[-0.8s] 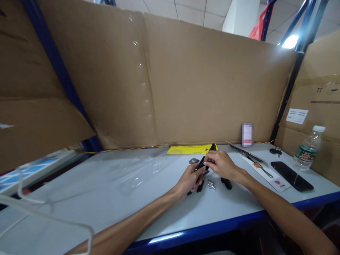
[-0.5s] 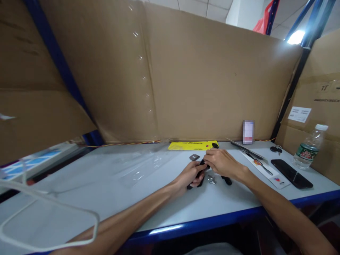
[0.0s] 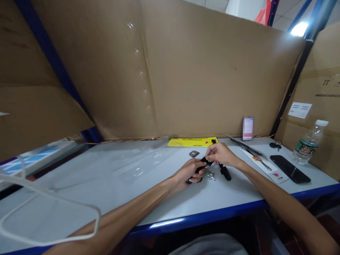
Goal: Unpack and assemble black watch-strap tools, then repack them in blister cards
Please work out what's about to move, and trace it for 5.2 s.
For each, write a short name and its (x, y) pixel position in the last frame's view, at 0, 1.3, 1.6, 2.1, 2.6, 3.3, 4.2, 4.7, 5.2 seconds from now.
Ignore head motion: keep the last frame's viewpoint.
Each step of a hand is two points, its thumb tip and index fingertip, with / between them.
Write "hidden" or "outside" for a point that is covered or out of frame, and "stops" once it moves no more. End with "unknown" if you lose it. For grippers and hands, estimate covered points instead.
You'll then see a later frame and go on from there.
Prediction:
black watch-strap tool: (202, 162) (202, 161) (203, 161) (203, 161) (203, 162) (203, 149) stops
left hand: (208, 164)/(207, 165) (208, 164)/(202, 165) (208, 164)/(203, 165) (207, 165)/(203, 165) (208, 165)/(203, 165) (208, 155)/(204, 156) (210, 155)/(206, 158) (209, 154)/(206, 158) (206, 150)/(203, 160)
right hand: (207, 158)/(206, 159) (204, 156)/(211, 163) (204, 155)/(212, 162) (204, 156)/(211, 163) (205, 155)/(212, 161) (211, 143)/(211, 149) (206, 147)/(204, 149) (206, 146)/(205, 149) (206, 147)/(207, 150)

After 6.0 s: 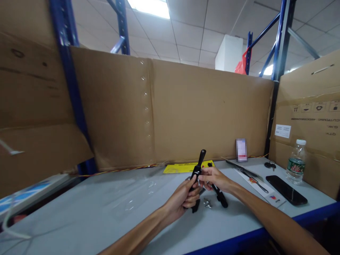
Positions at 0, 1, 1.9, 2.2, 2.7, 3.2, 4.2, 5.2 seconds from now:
black watch-strap tool: (196, 173) (195, 172) (193, 186) (193, 187) (195, 180) stops
left hand: (198, 173)/(195, 187) (198, 173)/(195, 187) (192, 190)/(180, 197) (192, 192)/(180, 197) (192, 187)/(184, 193) (193, 186)/(182, 192) (193, 185)/(181, 192) (192, 183)/(182, 192)
right hand: (197, 178)/(198, 181) (200, 168)/(198, 181) (199, 189)/(202, 187) (198, 190)/(203, 189) (199, 183)/(205, 184) (200, 183)/(205, 184) (201, 184)/(206, 185) (199, 187)/(201, 179)

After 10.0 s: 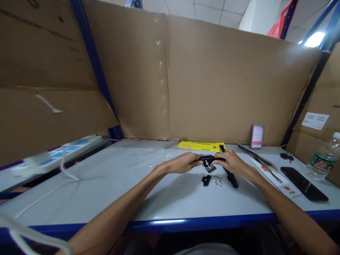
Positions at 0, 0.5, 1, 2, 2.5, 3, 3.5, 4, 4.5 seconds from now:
black watch-strap tool: (207, 159) (207, 159) (207, 155) (210, 150) (208, 148) (208, 148) (209, 148) (225, 138) (235, 144)
clear plastic blister shell: (165, 152) (165, 152) (165, 152) (165, 152) (165, 152) (165, 152) (165, 152) (165, 152) (172, 150)
left hand: (203, 163)/(197, 168) (204, 163)/(196, 168) (205, 158)/(206, 159) (206, 157)/(204, 158) (208, 152)/(204, 161) (210, 153)/(207, 160) (216, 157)/(213, 163) (215, 160)/(215, 162) (186, 154)/(187, 148)
right hand: (212, 162)/(215, 164) (212, 163)/(213, 162) (215, 152)/(216, 156) (213, 153)/(210, 162) (222, 142)/(222, 151) (228, 143)/(225, 142) (211, 152)/(212, 160) (226, 139)/(225, 145) (236, 150)/(238, 153)

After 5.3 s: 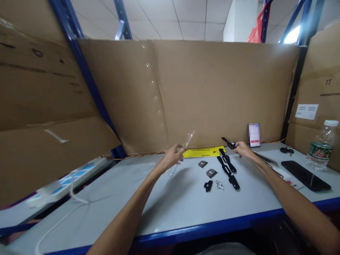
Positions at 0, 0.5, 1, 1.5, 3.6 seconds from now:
black watch-strap tool: (232, 145) (217, 145) (216, 153) (213, 167) (193, 162)
clear plastic blister shell: (181, 154) (193, 157) (194, 160) (208, 184) (194, 166)
left hand: (186, 150)/(185, 150) (193, 148)/(201, 149) (198, 149)/(206, 155) (212, 158)/(220, 170) (198, 161)/(202, 157)
right hand: (233, 151)/(233, 151) (221, 150)/(219, 146) (225, 152)/(223, 149) (221, 153)/(220, 152) (244, 151)/(242, 150)

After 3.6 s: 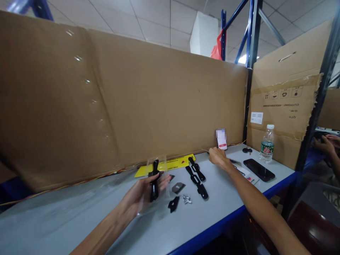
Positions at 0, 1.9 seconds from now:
black watch-strap tool: (155, 178) (124, 172)
clear plastic blister shell: (153, 184) (121, 174)
left hand: (161, 176)/(166, 170) (113, 168)/(132, 161)

